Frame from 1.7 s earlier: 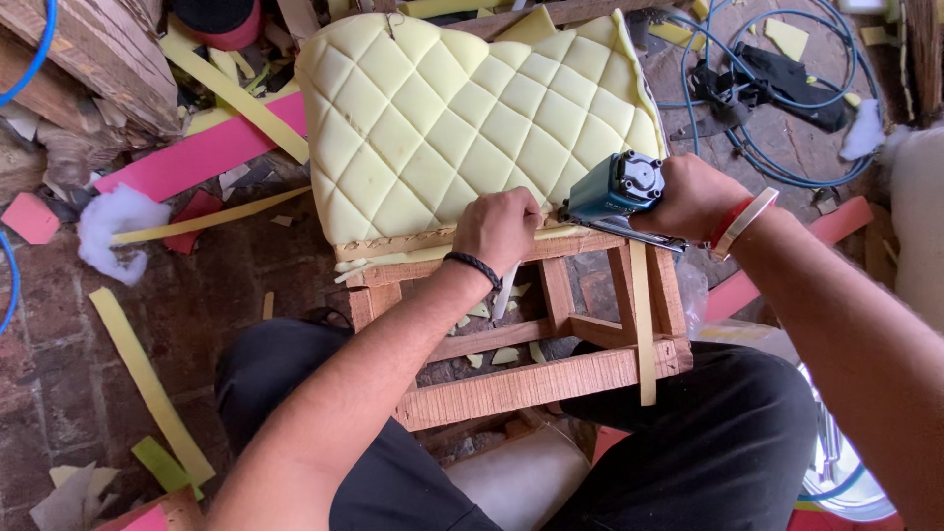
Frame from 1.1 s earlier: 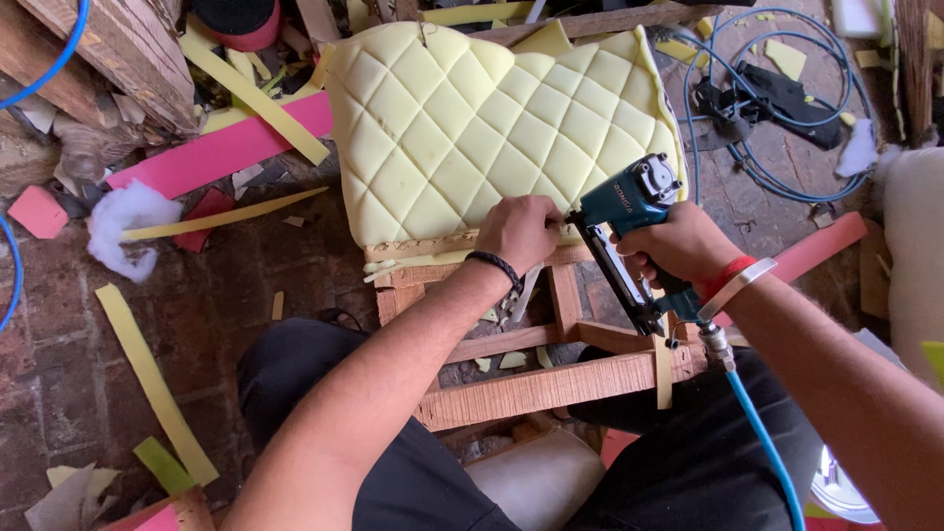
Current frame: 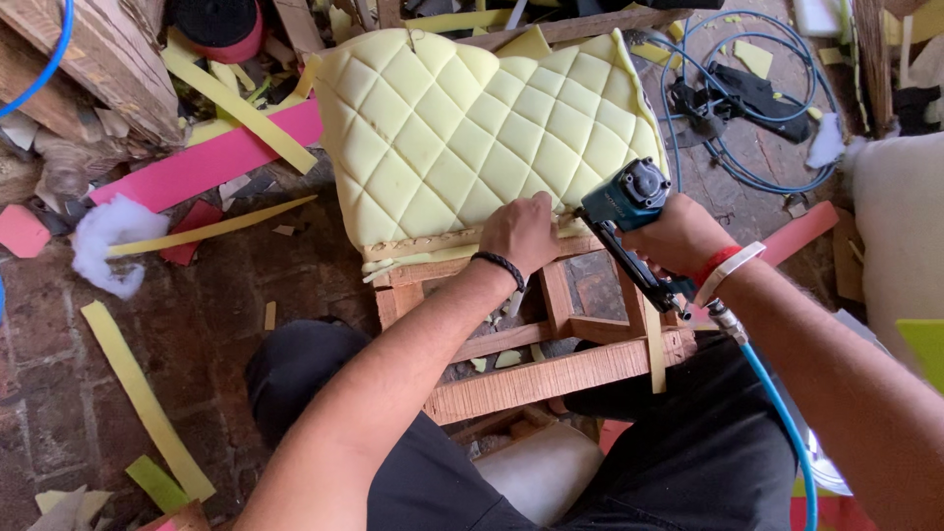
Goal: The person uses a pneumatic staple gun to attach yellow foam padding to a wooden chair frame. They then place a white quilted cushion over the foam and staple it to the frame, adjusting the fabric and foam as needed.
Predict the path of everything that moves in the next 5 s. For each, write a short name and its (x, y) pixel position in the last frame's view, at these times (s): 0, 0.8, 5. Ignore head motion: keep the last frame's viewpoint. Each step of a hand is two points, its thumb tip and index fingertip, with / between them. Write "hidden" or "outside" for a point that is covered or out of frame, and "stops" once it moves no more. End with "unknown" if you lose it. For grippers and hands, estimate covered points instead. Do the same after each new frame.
teal pneumatic staple gun: (631, 224) (627, 227) (600, 203)
left hand: (548, 225)/(541, 222) (528, 231)/(528, 244) unknown
right hand: (627, 242)/(636, 238) (620, 248)/(634, 251) (605, 220)/(613, 217)

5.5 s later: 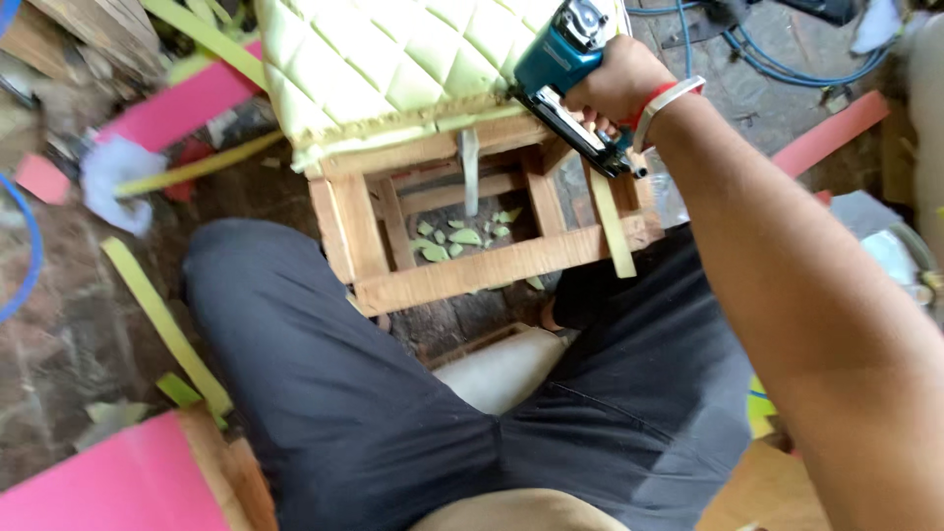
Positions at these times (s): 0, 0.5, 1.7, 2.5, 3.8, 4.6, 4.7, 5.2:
teal pneumatic staple gun: (569, 74) (572, 79) (432, 112) (411, 118) (360, 131) (331, 132) (359, 138) (494, 124)
wooden seat frame with yellow quilted foam cover: (457, 111) (457, 111) (445, 99) (432, 89) (423, 87) (423, 84) (423, 90) (439, 97)
right hand: (576, 105)/(587, 104) (578, 106)/(590, 105) (424, 133)/(441, 147) (408, 147)/(422, 158) (362, 156)/(383, 165) (340, 164)/(360, 170) (358, 169)/(376, 173) (473, 143)/(490, 155)

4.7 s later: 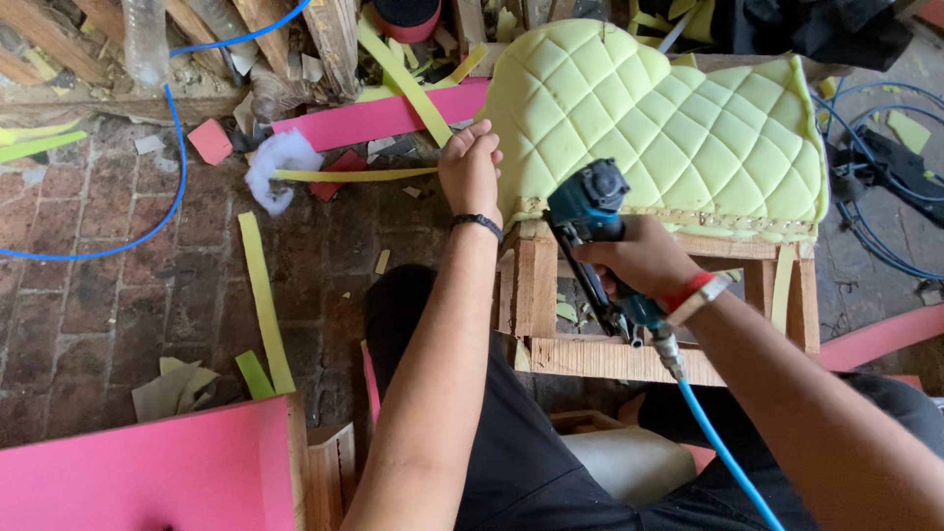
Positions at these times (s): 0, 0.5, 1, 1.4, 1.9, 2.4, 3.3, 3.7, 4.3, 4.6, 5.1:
teal pneumatic staple gun: (594, 233) (723, 262) (679, 241) (758, 258) (731, 252) (714, 260) (748, 263) (796, 265) (766, 269) stops
left hand: (492, 139)/(490, 124) (554, 142)/(556, 134) (562, 147)/(563, 140) (556, 151)/(557, 144) (574, 158)/(573, 154) (588, 170)/(588, 162) (598, 179)/(598, 172) (606, 183)/(606, 176) stops
right hand: (583, 257)/(597, 265) (696, 270)/(708, 284) (662, 260)/(676, 272) (731, 266)/(747, 280) (711, 269)/(718, 283) (693, 272)/(698, 287) (727, 268)/(739, 283) (768, 266)/(781, 285) (742, 272)/(748, 283) (741, 274)/(751, 290) (746, 277)/(751, 280)

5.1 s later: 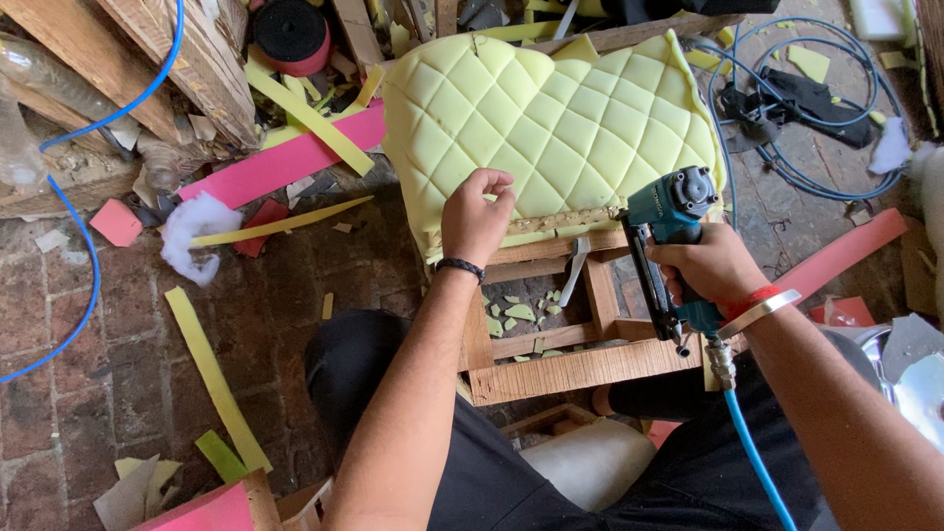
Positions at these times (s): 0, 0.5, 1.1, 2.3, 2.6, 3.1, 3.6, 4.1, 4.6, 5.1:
teal pneumatic staple gun: (671, 243) (682, 237) (686, 236) (776, 250) (758, 239) (771, 230) (757, 229) (741, 222) (740, 214) (733, 241)
left hand: (506, 191)/(505, 181) (505, 192)/(504, 183) (506, 193)/(505, 184) (521, 207)/(520, 194) stops
right hand: (651, 253)/(656, 255) (656, 242)/(662, 248) (665, 245)/(676, 253) (744, 244)/(752, 260) (730, 237)/(740, 255) (744, 230)/(757, 246) (729, 235)/(741, 248) (719, 235)/(738, 252) (719, 233)/(737, 245) (703, 242)/(720, 260)

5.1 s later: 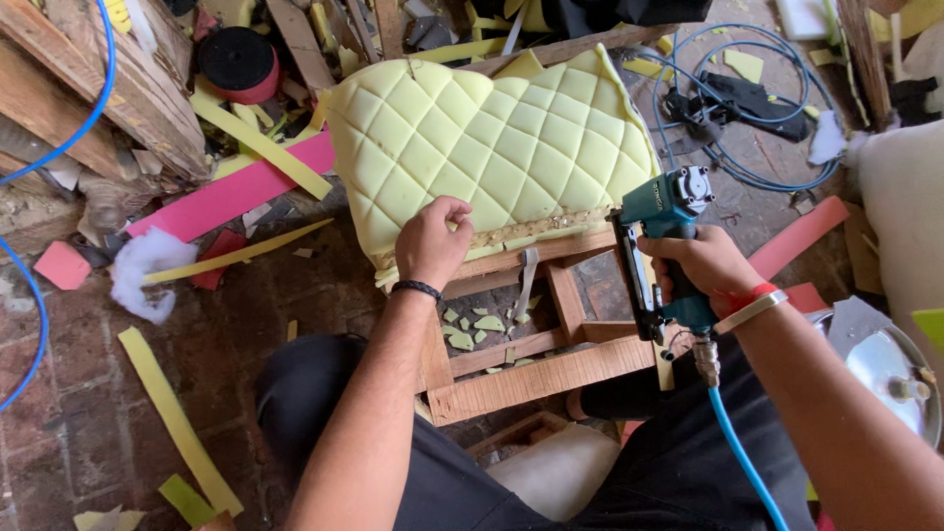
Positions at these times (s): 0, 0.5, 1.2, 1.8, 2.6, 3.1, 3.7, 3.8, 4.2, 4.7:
teal pneumatic staple gun: (664, 240) (629, 228) (899, 306) (816, 370) (827, 359) stops
wooden seat frame with yellow quilted foam cover: (504, 223) (504, 223) (504, 223) (504, 223) (520, 219) (508, 216) (508, 216) (508, 216) (485, 225) (517, 210)
short tan cardboard strip: (662, 361) (662, 361) (662, 361) (675, 315) (444, 318) (411, 303) (78, 527) outside outside outside
left hand: (464, 222)/(465, 211) (463, 222)/(465, 210) (462, 250)/(468, 242) (633, 309)/(596, 293) (416, 285)/(422, 284) (397, 278)/(404, 268) (107, 492)/(83, 484) outside outside (352, 217)/(348, 222)
right hand: (640, 243)/(657, 259) (608, 241)/(632, 261) (894, 307)/(888, 307) (791, 386)/(828, 359) unknown

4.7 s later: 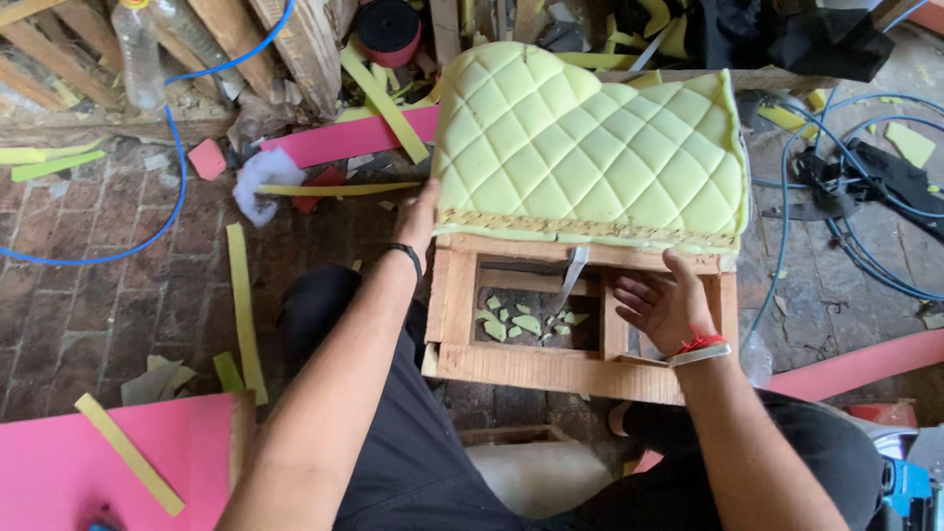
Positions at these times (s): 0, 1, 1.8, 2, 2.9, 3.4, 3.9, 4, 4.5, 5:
wooden seat frame with yellow quilted foam cover: (587, 221) (634, 156) (588, 200) (589, 202) (574, 192) (568, 211) (570, 209) (570, 205) (572, 211) (558, 225)
left hand: (433, 183)/(429, 189) (441, 186)/(473, 190) (426, 223)/(445, 230) (451, 253)/(466, 260) (469, 263)/(458, 255) (436, 328)/(419, 319) (433, 416)/(431, 340) (440, 411)/(433, 344) (606, 338)/(604, 329) (610, 104)/(600, 80)
right hand: (666, 252)/(639, 270) (715, 240)/(694, 222) (634, 323)/(601, 332) (651, 318)/(621, 324) (666, 309)/(671, 292) (672, 410)/(636, 360) (656, 398)/(640, 366) (654, 369)/(648, 362) (669, 322)/(669, 335) (697, 118)/(693, 117)

